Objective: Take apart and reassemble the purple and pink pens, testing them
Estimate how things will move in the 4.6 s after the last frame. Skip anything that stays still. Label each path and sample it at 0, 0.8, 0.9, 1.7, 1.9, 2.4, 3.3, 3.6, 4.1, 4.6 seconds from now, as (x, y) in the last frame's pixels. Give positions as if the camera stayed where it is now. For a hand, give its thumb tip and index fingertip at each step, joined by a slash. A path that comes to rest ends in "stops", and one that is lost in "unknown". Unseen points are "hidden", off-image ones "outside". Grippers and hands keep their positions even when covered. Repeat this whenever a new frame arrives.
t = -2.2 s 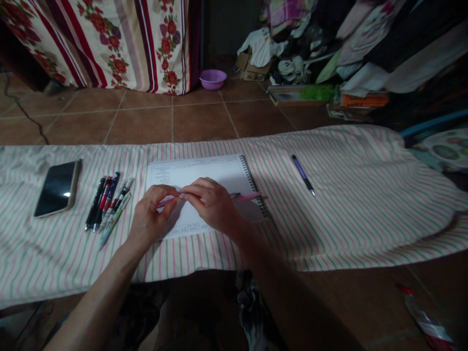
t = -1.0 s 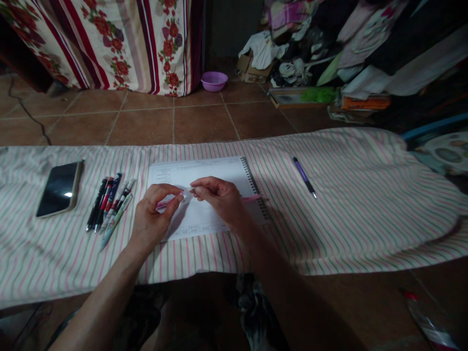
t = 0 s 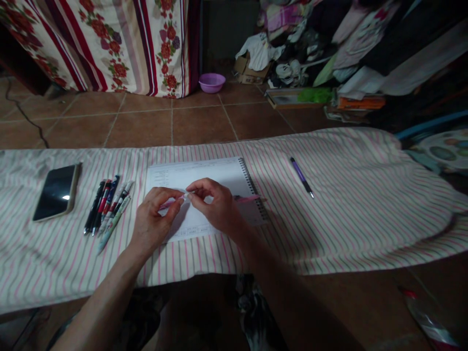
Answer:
small pink pen plunger: (188, 193) (196, 187) (201, 184) (211, 180) (209, 180) (206, 182) (201, 185) (200, 188) (193, 192) (191, 192)
right hand: (191, 196)/(188, 192) (195, 190)/(194, 187) (200, 187)/(199, 184) (209, 184)/(209, 180) (209, 184)/(207, 180) (207, 181)/(205, 180) (203, 189)/(197, 186) (200, 191)/(195, 186) (196, 194)/(194, 195) (196, 195)/(193, 195)

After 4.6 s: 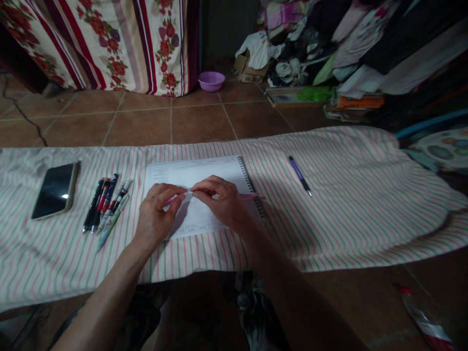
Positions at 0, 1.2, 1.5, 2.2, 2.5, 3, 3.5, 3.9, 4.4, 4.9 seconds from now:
left hand: (183, 195)/(186, 194) (182, 196)/(186, 194) (183, 196)/(186, 194) (183, 197)/(187, 195) (183, 197)/(187, 195) (184, 198)/(188, 196) (184, 198)/(185, 189) (160, 186)/(163, 184) (180, 197)/(180, 191) (182, 197)/(184, 194)

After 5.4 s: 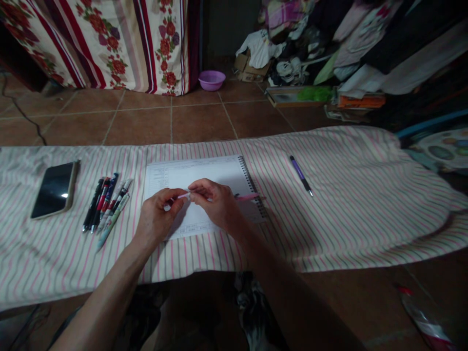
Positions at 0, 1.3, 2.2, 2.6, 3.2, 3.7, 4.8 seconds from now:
right hand: (191, 195)/(189, 191) (216, 205)/(212, 202) (208, 193)/(203, 191) (208, 193)/(203, 192) (208, 194)/(203, 195) (208, 195)/(203, 195) (205, 197)/(206, 200)

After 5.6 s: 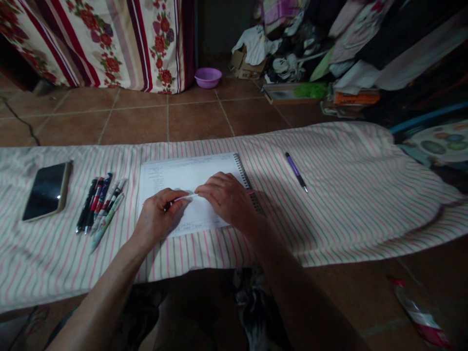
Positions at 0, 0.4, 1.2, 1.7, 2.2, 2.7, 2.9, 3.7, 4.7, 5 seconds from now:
white ink refill: (195, 195) (194, 196) (200, 178) (202, 179) (206, 177) (207, 177) (206, 177) (202, 178) (208, 178) (207, 178)
left hand: (187, 199)/(189, 197) (189, 200)/(190, 201) (185, 193)/(184, 194) (187, 195)/(183, 193) (186, 194)/(185, 188) (185, 194)/(183, 188) (185, 193)/(183, 190) (184, 191)/(182, 187) stops
right hand: (199, 194)/(197, 195) (197, 194)/(195, 188) (188, 186)/(186, 188) (191, 184)/(192, 192) (194, 182)/(195, 188) (194, 181)/(194, 188) (194, 182)/(194, 189) (191, 185)/(188, 186) stops

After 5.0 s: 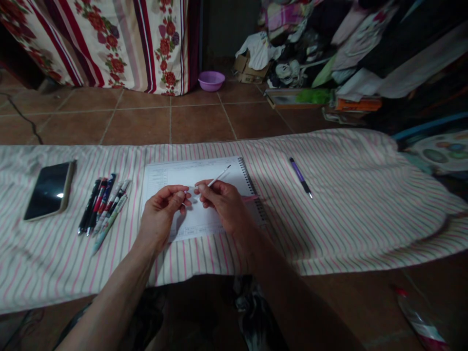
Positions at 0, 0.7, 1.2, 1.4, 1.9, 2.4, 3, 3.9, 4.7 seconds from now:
pink pen barrel section: hidden hidden (151, 208) (151, 208) (171, 202) (171, 202) (170, 203) hidden hidden
white ink refill: (213, 182) (213, 183) (216, 183) (216, 182) (213, 183) (209, 184) (203, 187) (200, 193) (179, 197)
left hand: (189, 194)/(187, 190) (190, 195)/(190, 190) (197, 202)/(197, 198) (196, 200)/(196, 197) (193, 196)/(192, 191) (194, 197)/(196, 189) (192, 195)/(190, 196) (190, 197)/(188, 199) (186, 193)/(185, 187)
right hand: (198, 185)/(197, 188) (200, 184)/(199, 191) (205, 179)/(203, 186) (205, 180)/(202, 187) (201, 184)/(198, 191) (197, 185)/(197, 196) (193, 191)/(194, 199) (195, 199)/(197, 199) (195, 188)/(191, 185)

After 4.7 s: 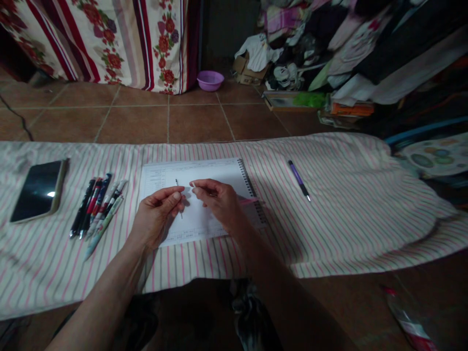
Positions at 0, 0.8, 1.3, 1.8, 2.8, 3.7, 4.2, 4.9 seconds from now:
small pink pen plunger: (192, 185) (192, 188) (190, 189) stops
right hand: (194, 190)/(191, 186) (189, 191)/(189, 186) (188, 193)/(189, 187) (188, 194)/(187, 190) (190, 192)/(187, 190) (189, 194)/(185, 192) (189, 193)/(183, 194) (190, 193)/(186, 192)

